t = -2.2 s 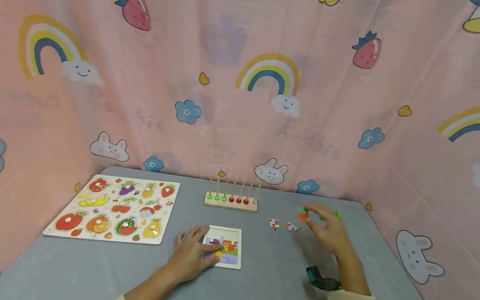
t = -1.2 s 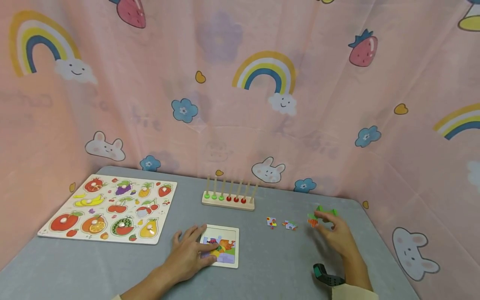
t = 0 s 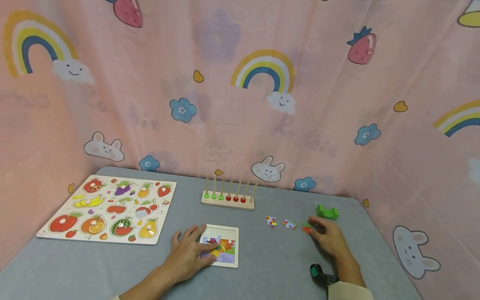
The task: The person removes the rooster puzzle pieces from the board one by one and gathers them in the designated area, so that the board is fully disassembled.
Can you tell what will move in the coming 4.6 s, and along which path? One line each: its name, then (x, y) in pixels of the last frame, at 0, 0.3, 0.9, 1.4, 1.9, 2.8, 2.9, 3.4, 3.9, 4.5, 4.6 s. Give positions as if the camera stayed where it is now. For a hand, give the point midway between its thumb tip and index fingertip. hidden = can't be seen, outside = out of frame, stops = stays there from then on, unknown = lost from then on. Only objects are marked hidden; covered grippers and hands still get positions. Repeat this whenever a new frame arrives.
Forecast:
left hand: (225, 250) (225, 250) (225, 250) (224, 251) (224, 250) (218, 243) stops
right hand: (315, 223) (314, 222) (314, 215) (305, 212) (290, 212) (256, 215) (253, 216) (244, 218) (231, 221) (220, 230) (219, 231)

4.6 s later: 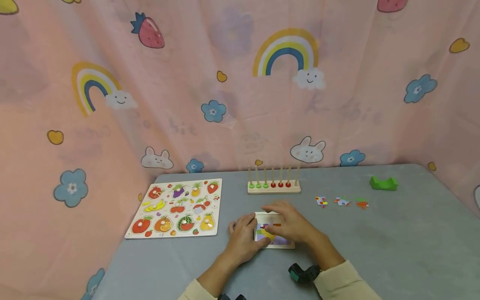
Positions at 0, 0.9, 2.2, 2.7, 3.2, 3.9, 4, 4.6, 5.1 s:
purple and green edge puzzle piece: (261, 227) (261, 227) (261, 227) (263, 227) (263, 226) (272, 216) (274, 216) (284, 210) (299, 210)
right hand: (270, 217) (270, 226) (270, 227) (271, 228) (271, 224) (278, 216) (279, 215) (290, 211) (304, 209)

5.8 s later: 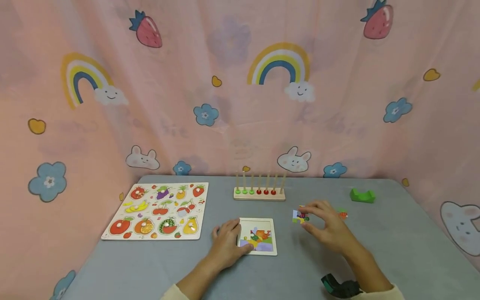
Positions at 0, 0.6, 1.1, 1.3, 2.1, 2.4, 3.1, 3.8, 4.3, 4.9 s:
purple and green edge puzzle piece: (301, 217) (310, 221) (310, 226) stops
right hand: (306, 216) (315, 221) (314, 224) (314, 225) (315, 225) (316, 224) (316, 212) (302, 206) (283, 208) (268, 212)

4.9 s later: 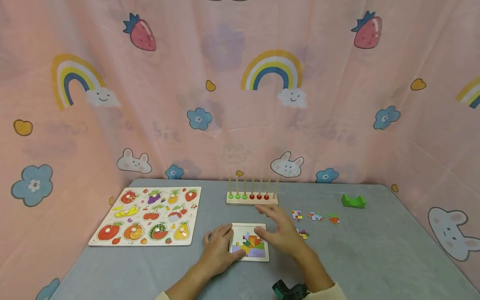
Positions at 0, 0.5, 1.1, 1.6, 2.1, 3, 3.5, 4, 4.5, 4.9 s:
multicolored center puzzle piece: (248, 240) (248, 240) (248, 240) (248, 240) (248, 240) (247, 239) (249, 238) (250, 233) (260, 228) (269, 226)
right hand: (261, 216) (255, 225) (254, 231) (254, 237) (257, 233) (254, 236) (254, 234) (258, 230) (268, 226) (277, 224)

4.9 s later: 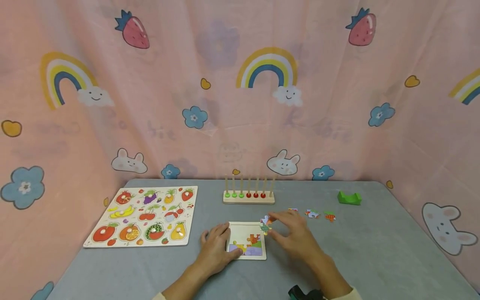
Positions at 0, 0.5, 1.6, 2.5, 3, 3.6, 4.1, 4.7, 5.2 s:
multicolored center puzzle piece: (266, 224) (281, 222) (311, 220) (318, 230) stops
right hand: (274, 223) (288, 220) (319, 219) (326, 225) (326, 227) (326, 222) (314, 212) (290, 210) (269, 214)

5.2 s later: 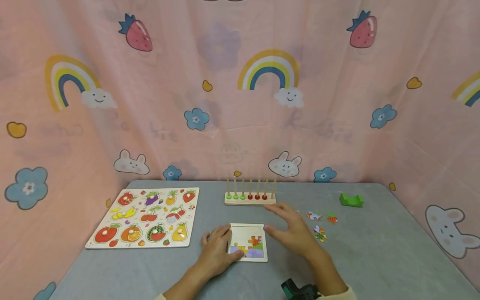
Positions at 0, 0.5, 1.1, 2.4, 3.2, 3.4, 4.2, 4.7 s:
orange rooster body puzzle piece: (255, 241) (255, 241) (255, 241) (256, 239) (256, 240) (255, 239) (265, 226) (275, 222)
right hand: (270, 216) (262, 224) (260, 229) (262, 239) (261, 239) (261, 237) (270, 226) (282, 222)

